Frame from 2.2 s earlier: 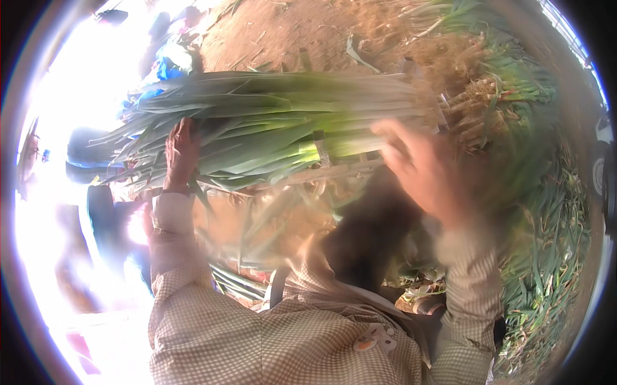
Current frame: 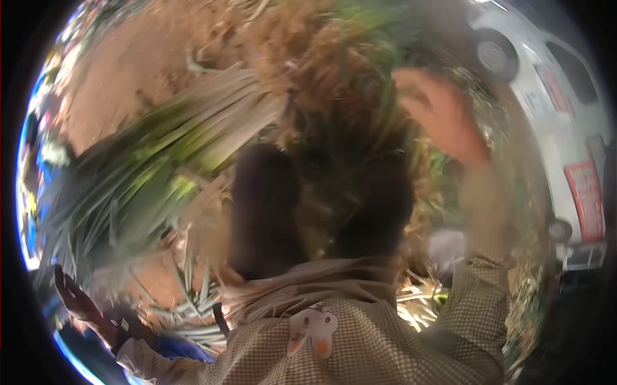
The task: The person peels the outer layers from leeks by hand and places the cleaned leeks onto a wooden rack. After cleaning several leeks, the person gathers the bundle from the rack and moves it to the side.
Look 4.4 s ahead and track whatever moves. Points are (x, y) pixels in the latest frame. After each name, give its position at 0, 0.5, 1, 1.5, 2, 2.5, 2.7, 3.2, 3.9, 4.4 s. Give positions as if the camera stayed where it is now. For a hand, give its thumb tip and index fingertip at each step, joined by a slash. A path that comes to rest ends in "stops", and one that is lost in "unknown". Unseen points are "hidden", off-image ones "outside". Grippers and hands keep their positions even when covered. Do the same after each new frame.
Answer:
large leek with broad green leaves: hidden (416, 127) (399, 135) (424, 158) (445, 183) (458, 200) (462, 204) (458, 190) (456, 188) (451, 202)
left hand: (71, 270)/(59, 257) (387, 134)/(386, 129) (378, 173)/(370, 170) (390, 224)/(391, 214) (424, 202)/(424, 191) (443, 209)/(451, 200) (421, 222)/(425, 212) (404, 199)/(412, 170) (432, 198)/(438, 187) (438, 215)/(441, 206)
right hand: (399, 103)/(395, 77) (441, 177)/(442, 165) (425, 200)/(424, 189) (428, 165)/(417, 161) (470, 164)/(464, 155) (474, 175)/(471, 168) (491, 181)/(487, 173) (480, 179)/(481, 175) (471, 178)/(469, 167) (477, 182)/(474, 168)

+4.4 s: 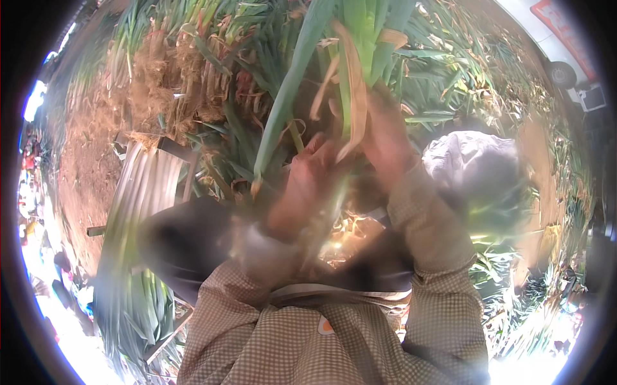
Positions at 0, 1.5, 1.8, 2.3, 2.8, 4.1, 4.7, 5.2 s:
large leek with broad green leaves: (353, 135) (392, 129) (400, 136) (390, 130) (377, 138) (420, 144) (450, 128) (381, 128)
left hand: (346, 163)/(339, 151) (256, 172)/(249, 161) (244, 150)/(241, 136) (355, 141)/(355, 136) (357, 153)/(350, 140) (338, 218)/(345, 215) (245, 173)/(241, 157) (321, 188)/(323, 167)
right hand: (361, 84)/(353, 65) (470, 75)/(436, 54) (474, 84)/(441, 63) (444, 81)/(411, 61) (436, 79)/(400, 60) (510, 82)/(480, 46) (542, 113)/(524, 96) (382, 110)/(377, 112)

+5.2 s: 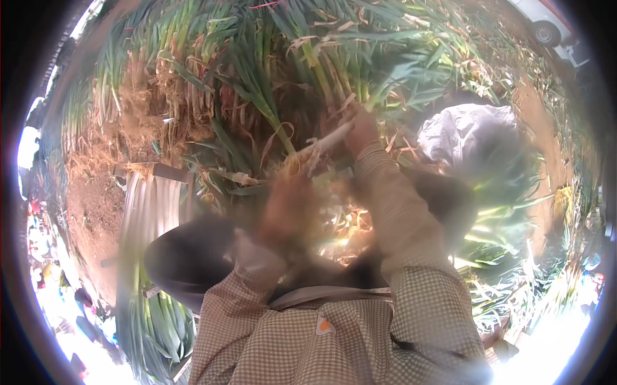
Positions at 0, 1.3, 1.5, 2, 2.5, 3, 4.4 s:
large leek with broad green leaves: (357, 119) (225, 148) (164, 168) (107, 226) hidden (132, 286) hidden
slender leek with green leaves: (272, 118) (272, 118) (272, 118) (272, 118) (272, 118) (272, 118) (246, 131)
left hand: (306, 191)/(305, 170) (233, 134)/(249, 120) (128, 178)/(167, 144) (62, 243)/(77, 209) unknown
right hand: (355, 100)/(351, 104) (213, 179)/(209, 163) (285, 128)/(289, 117) (289, 132)/(284, 132) (312, 169)/(313, 162) (261, 177)/(258, 173) (286, 174)/(291, 168)

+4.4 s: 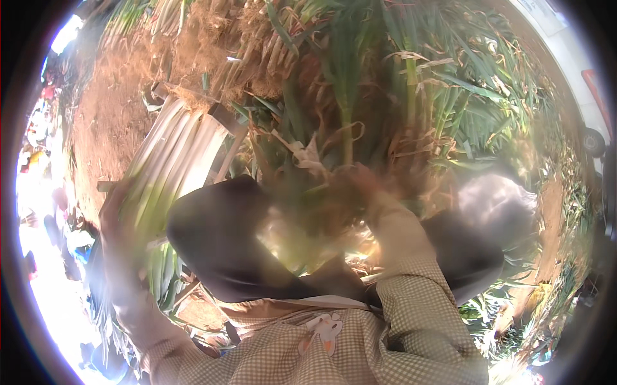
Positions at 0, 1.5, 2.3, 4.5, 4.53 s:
slender leek with green leaves: (346, 117) (410, 116) (470, 150) (421, 140) (421, 140)
left hand: (136, 201)/(135, 178) (408, 153)/(407, 131) (445, 193)/(451, 185) (411, 172)/(414, 148) (408, 171)/(411, 147)
right hand: (344, 171)/(348, 167) (436, 67)/(426, 57) (511, 133)/(497, 122) (483, 133)/(465, 107) (481, 133)/(463, 108)

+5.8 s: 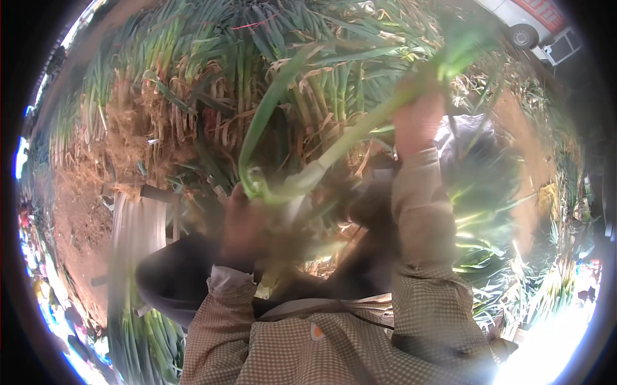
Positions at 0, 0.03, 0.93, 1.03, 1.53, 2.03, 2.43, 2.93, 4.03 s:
slender leek with green leaves: (371, 122) (376, 119) (364, 109) (355, 111) (345, 114) (345, 131) (348, 129) (353, 119) (356, 136)
left hand: (262, 199)/(259, 179) (256, 198)/(254, 182) (283, 185)/(277, 164) (290, 192)/(287, 173) (279, 189)/(276, 178) (303, 223)/(297, 209) (303, 215)/(297, 207) (302, 205)/(302, 200) (256, 204)/(257, 201)
right hand: (427, 69)/(421, 65) (439, 71)/(432, 67) (436, 65)/(450, 67) (428, 55)/(432, 54) (388, 58)/(382, 45) (388, 56)/(381, 45) (388, 61)/(381, 52) (375, 64)/(368, 61) (415, 63)/(396, 61)

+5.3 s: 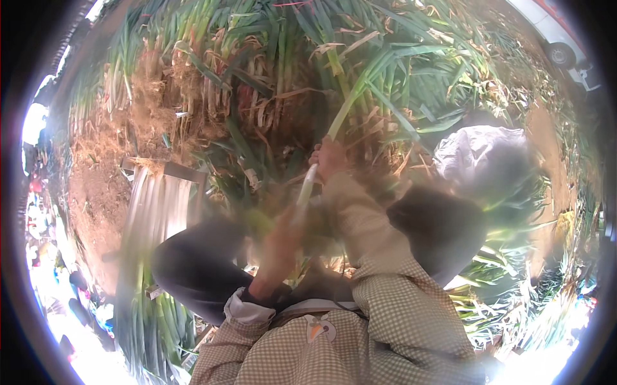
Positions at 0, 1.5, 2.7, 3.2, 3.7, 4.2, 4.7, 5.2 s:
slender leek with green leaves: (339, 119) (131, 225) (152, 272) (151, 275) hidden hidden hidden hidden
left hand: (296, 230)/(296, 207) (132, 212)/(163, 186) (153, 284)/(148, 279) (155, 285)/(151, 282) (155, 280)/(149, 281) (142, 286)/(137, 279) (103, 260)/(100, 253) (276, 139)/(272, 132)
right hand: (328, 137)/(323, 141) (277, 181)/(271, 156) unknown

